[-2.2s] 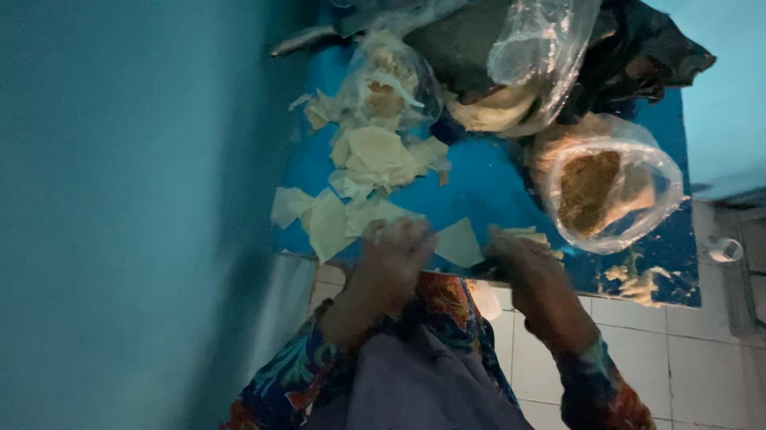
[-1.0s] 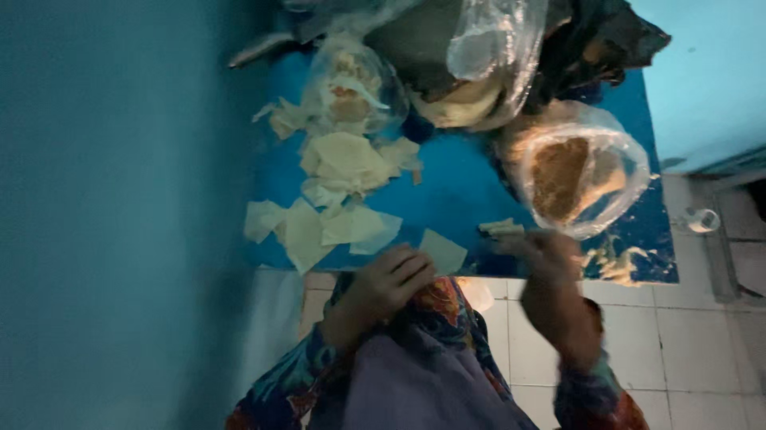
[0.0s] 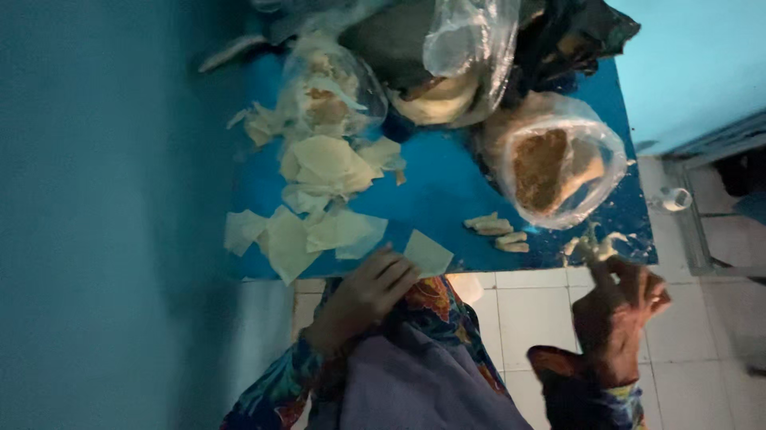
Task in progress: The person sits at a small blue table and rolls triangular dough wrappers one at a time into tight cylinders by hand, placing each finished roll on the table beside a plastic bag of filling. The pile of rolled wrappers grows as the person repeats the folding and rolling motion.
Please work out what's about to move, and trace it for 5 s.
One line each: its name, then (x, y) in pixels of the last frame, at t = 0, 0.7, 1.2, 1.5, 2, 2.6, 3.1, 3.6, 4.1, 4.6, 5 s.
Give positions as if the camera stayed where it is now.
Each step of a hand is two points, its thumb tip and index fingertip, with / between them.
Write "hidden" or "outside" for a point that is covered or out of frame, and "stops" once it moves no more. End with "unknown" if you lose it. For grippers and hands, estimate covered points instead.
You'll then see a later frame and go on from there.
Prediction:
left hand: (401, 286)/(413, 268) (403, 284)/(414, 268) (410, 275)/(419, 264) (411, 279)/(419, 266) (413, 272)/(420, 264) (411, 275)/(416, 266) (411, 275)/(415, 270) (410, 277)/(416, 266) (411, 284)/(416, 270) (421, 286)/(424, 269) (420, 282)/(424, 268)
right hand: (601, 287)/(578, 257) (566, 264)/(545, 252) (456, 249)/(426, 226) (455, 252)/(425, 230) (473, 263)/(450, 237) (528, 194)/(530, 178) (495, 238)/(492, 211) (454, 276)/(443, 248) (454, 290)/(438, 266) (449, 280)/(458, 241) (460, 280)/(452, 241)

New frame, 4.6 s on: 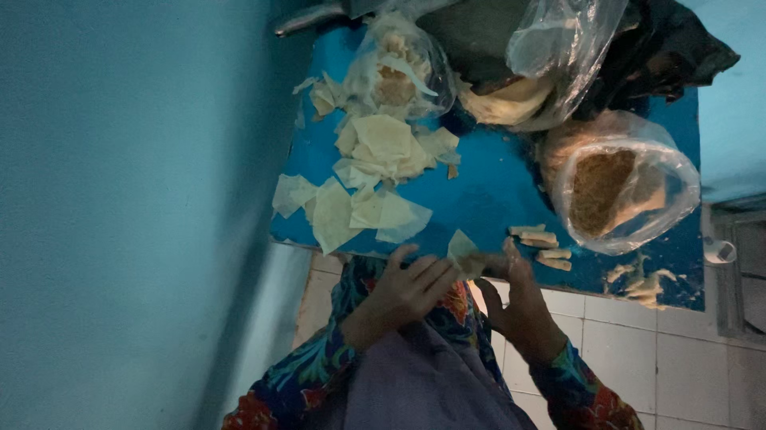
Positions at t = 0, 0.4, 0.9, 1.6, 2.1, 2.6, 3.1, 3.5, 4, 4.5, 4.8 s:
pale dough wrapper: (464, 256) (463, 253) (462, 252) (458, 245) (460, 243) (464, 244) (458, 241) (460, 237) (461, 237) (497, 218) (513, 215)
pale dough wrapper: (403, 219) (403, 219) (403, 219) (403, 219) (403, 219) (403, 219) (403, 219) (403, 219) (403, 219) (405, 211) (446, 226)
left hand: (448, 285)/(454, 268) (447, 281)/(454, 267) (445, 278)/(452, 268) (454, 266)/(456, 252) (452, 252)/(448, 251) (450, 251)/(453, 238) (446, 252)/(455, 236) (444, 256)/(450, 244) (456, 263)/(458, 234) (393, 216)/(392, 218) (428, 218)/(426, 218)
right hand: (476, 285)/(496, 247) (487, 287)/(488, 246) (487, 275)/(477, 248) (471, 266)/(470, 222) (475, 256)/(475, 203) (477, 257)/(472, 204) (472, 287)/(470, 240) (477, 274)/(474, 230) (473, 273)/(468, 238) (492, 227)/(516, 187) (497, 235)/(528, 179)

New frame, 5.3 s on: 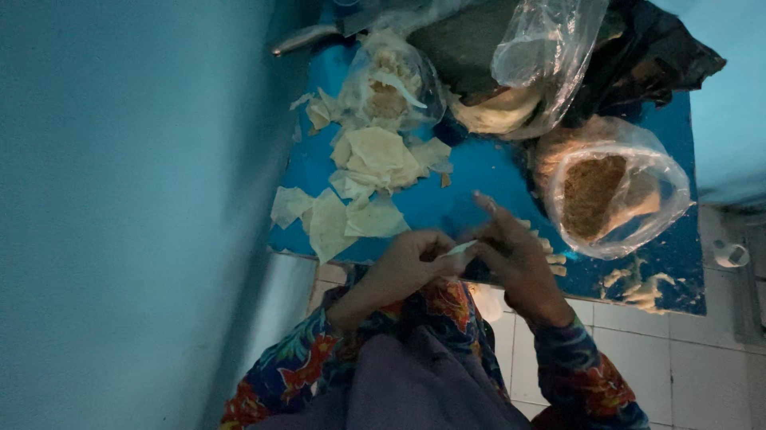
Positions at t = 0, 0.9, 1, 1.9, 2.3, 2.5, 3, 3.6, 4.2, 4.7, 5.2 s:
left hand: (458, 258)/(453, 263) (436, 277)/(445, 262) (436, 279)/(446, 262) (436, 283)/(443, 266) (436, 283)/(443, 267) (437, 287)/(443, 273) (439, 282)/(448, 270) (435, 283)/(442, 272) (442, 286)/(451, 270) (448, 273)/(449, 259) (451, 253)/(443, 249)
right hand: (471, 248)/(479, 195) (515, 283)/(485, 235) (499, 268)/(469, 241) (598, 203)/(596, 185) (565, 199)/(571, 178) (577, 200)/(600, 176) (471, 300)/(458, 259) (469, 305)/(470, 264) (464, 290)/(465, 262) (467, 275)/(462, 233) (467, 254)/(465, 209)

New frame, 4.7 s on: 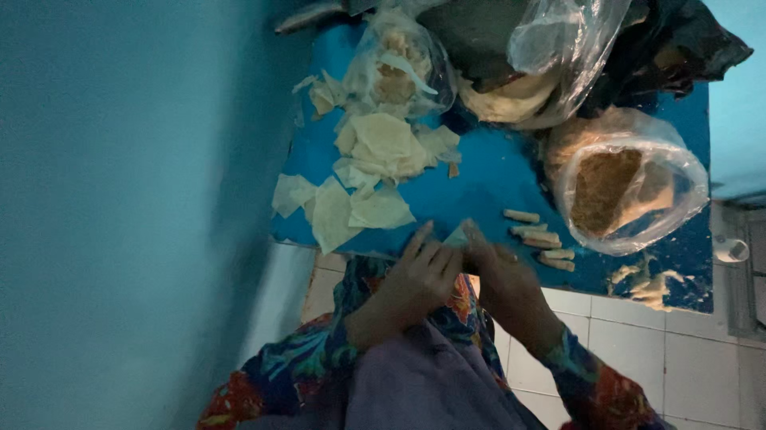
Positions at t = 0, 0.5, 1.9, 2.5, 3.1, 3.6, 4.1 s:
pale dough wrapper: (457, 239) (462, 233) (462, 222) (524, 229) (526, 249) (573, 232) (543, 224)
pale dough wrapper: (382, 209) (382, 209) (371, 206) (446, 224) (444, 225) (443, 225) (433, 225)
left hand: (451, 265)/(453, 251) (455, 244)/(446, 240) (417, 223)/(407, 206) (442, 234)/(443, 225) (442, 246)/(440, 236) (435, 238)/(436, 236) (425, 239)/(416, 225)
right hand: (471, 267)/(468, 225) (472, 247)/(471, 200) (483, 251)/(490, 198) (541, 237)/(554, 190) (535, 248)/(541, 209) (554, 229)/(556, 189) (440, 243)/(439, 222)

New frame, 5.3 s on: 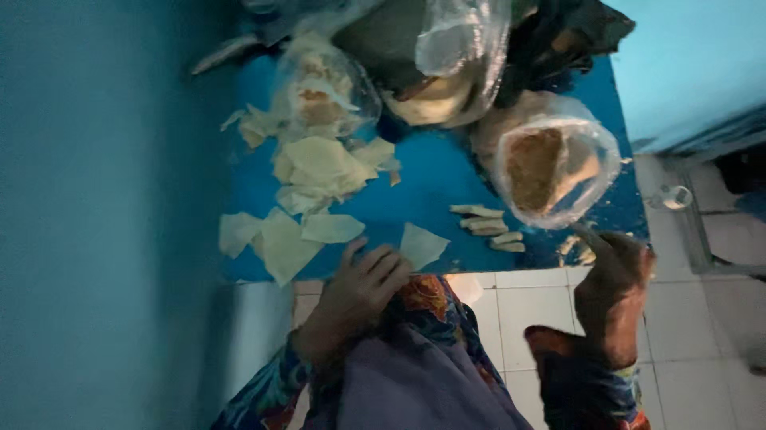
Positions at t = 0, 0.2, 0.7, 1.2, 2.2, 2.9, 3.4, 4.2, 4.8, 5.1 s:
right hand: (599, 261)/(580, 235) (603, 276)/(581, 246) (567, 275)/(557, 250) (425, 253)/(411, 228) (437, 243)/(403, 223) (523, 271)/(502, 208) (521, 190)/(526, 177) (423, 269)/(404, 256) (436, 302)/(423, 262) (427, 288)/(421, 268)

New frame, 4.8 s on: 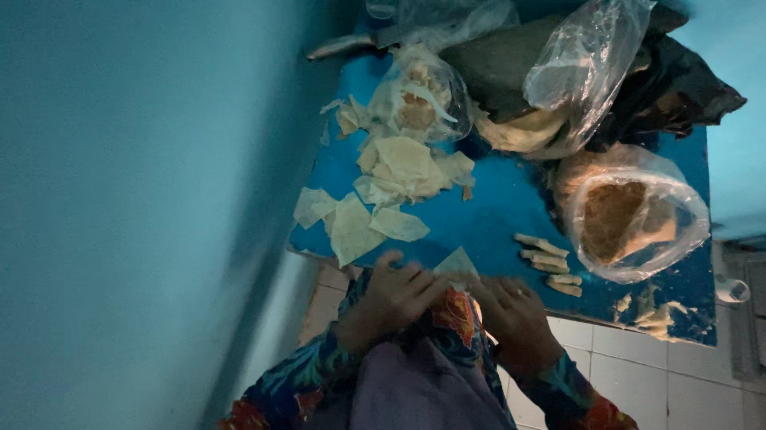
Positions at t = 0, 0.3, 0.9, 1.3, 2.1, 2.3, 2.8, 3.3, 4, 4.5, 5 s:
pale dough wrapper: (457, 269) (459, 267) (458, 262) (461, 260) (458, 256) (459, 255) (457, 242) hidden hidden hidden hidden
pale dough wrapper: (399, 225) (399, 225) (399, 225) (399, 225) (399, 225) (399, 225) (401, 225) (467, 252) (429, 222) (445, 226) (458, 244)
left hand: (436, 287)/(444, 276) (445, 294)/(454, 280) (442, 278)/(449, 268) (444, 276)/(446, 267) (442, 268)/(441, 260) (442, 279)/(437, 266) (389, 229)/(391, 227) (444, 229)/(448, 250) (413, 216)/(425, 214) (437, 235)/(447, 237) (442, 238)/(447, 239)
right hand: (472, 324)/(471, 281) (468, 308)/(469, 286) (470, 284)/(474, 234) (468, 312)/(473, 255) (471, 276)/(471, 244) (475, 281)/(471, 246) (464, 251)/(475, 217) (516, 269)/(552, 223) (497, 249)/(523, 205) (454, 251)/(482, 211) (487, 246)/(497, 217)

